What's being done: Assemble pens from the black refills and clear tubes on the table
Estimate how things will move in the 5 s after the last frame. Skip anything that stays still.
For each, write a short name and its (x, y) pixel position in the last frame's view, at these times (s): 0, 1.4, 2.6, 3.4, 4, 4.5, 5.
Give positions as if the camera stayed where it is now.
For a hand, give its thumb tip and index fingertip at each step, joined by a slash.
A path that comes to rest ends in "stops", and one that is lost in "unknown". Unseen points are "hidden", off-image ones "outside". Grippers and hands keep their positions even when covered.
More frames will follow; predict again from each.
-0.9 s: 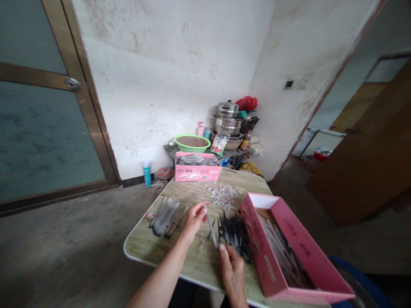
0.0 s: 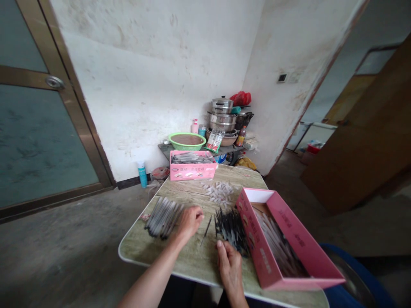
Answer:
black pen refill: (207, 228) (207, 227) (210, 236) hidden hidden hidden hidden
clear pen tube: hidden hidden (239, 212) (224, 232) (205, 219) (208, 226) (209, 225)
left hand: (201, 217)/(203, 216) (212, 221)/(212, 215) (217, 233)/(211, 227) (219, 216)/(222, 229) (207, 216)/(207, 218) stops
right hand: (219, 244)/(222, 261) (267, 232)/(268, 226) (239, 210)/(240, 217) (227, 222)/(226, 230) (233, 229)/(230, 239) (229, 243)/(226, 242) (226, 241)/(229, 243)

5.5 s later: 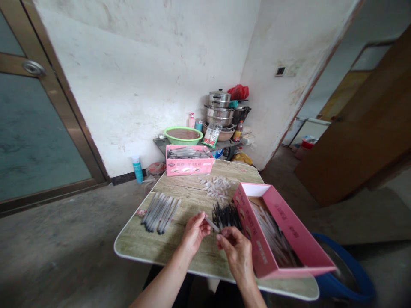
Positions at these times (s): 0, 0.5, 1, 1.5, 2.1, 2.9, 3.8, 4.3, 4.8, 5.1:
right hand: (219, 236)/(222, 238) (220, 236)/(221, 239) (221, 236)/(223, 240) (221, 236)/(223, 243) (225, 230)/(222, 247) (224, 235)/(221, 238) (229, 231)/(224, 246) (227, 232)/(224, 244) (227, 230)/(224, 246) (225, 232)/(224, 243)

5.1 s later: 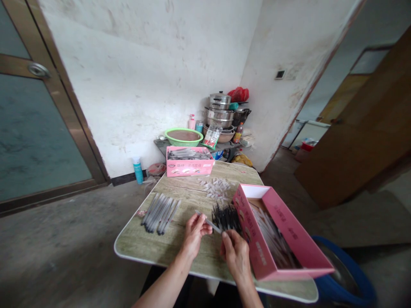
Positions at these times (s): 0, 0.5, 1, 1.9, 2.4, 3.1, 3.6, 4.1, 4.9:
clear pen tube: (210, 223) (211, 224) (211, 224) (213, 228) (220, 225) (221, 224) (215, 226) stops
left hand: (205, 216)/(205, 218) (206, 217)/(205, 218) (206, 217)/(205, 218) (207, 218)/(208, 220) (210, 198)/(211, 195) (206, 201)/(205, 200) (203, 204)/(202, 203) (204, 205)/(204, 206) (206, 206)/(205, 206)
right hand: (224, 233)/(223, 244) (226, 232)/(222, 244) (225, 232)/(223, 241) (225, 232)/(222, 248) (229, 237)/(227, 253) (230, 239)/(227, 255) (226, 241)/(225, 257) stops

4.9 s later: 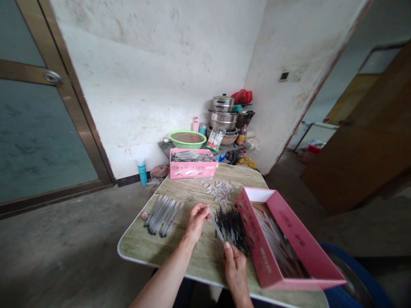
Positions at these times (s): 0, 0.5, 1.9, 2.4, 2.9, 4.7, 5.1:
right hand: (226, 245)/(226, 261) (229, 242)/(225, 258) (230, 245)/(228, 263) (272, 230)/(274, 233) (272, 231)/(272, 230) unknown

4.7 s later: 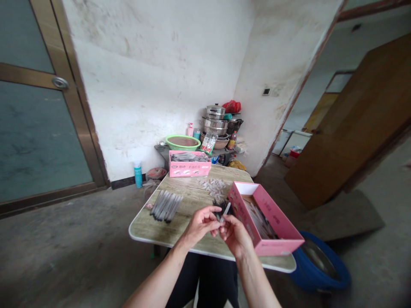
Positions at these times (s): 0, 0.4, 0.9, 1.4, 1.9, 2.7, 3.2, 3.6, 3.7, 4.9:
clear pen tube: hidden (221, 223) (211, 209) (204, 200) stops
left hand: (221, 224)/(222, 211) (213, 213)/(212, 214) (210, 199)/(211, 205) (205, 194)/(205, 200) stops

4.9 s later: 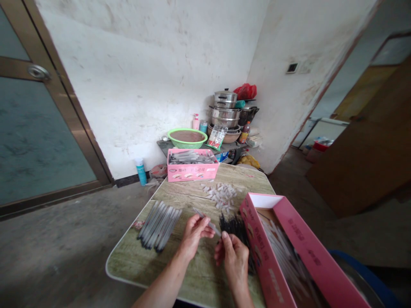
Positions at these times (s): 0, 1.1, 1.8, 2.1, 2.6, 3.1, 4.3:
clear pen tube: (208, 222) (210, 224) (211, 226) (211, 227) (223, 233) (225, 234) (213, 233)
left hand: (208, 218)/(208, 220) (208, 218)/(208, 220) (208, 219)/(208, 221) (209, 219)/(209, 222) (213, 213)/(213, 209) unknown
right hand: (224, 234)/(220, 244) (223, 236)/(220, 245) (223, 237)/(219, 248) (224, 238)/(218, 251) (229, 251)/(223, 266) (231, 255)/(224, 270) (225, 256)/(221, 275)

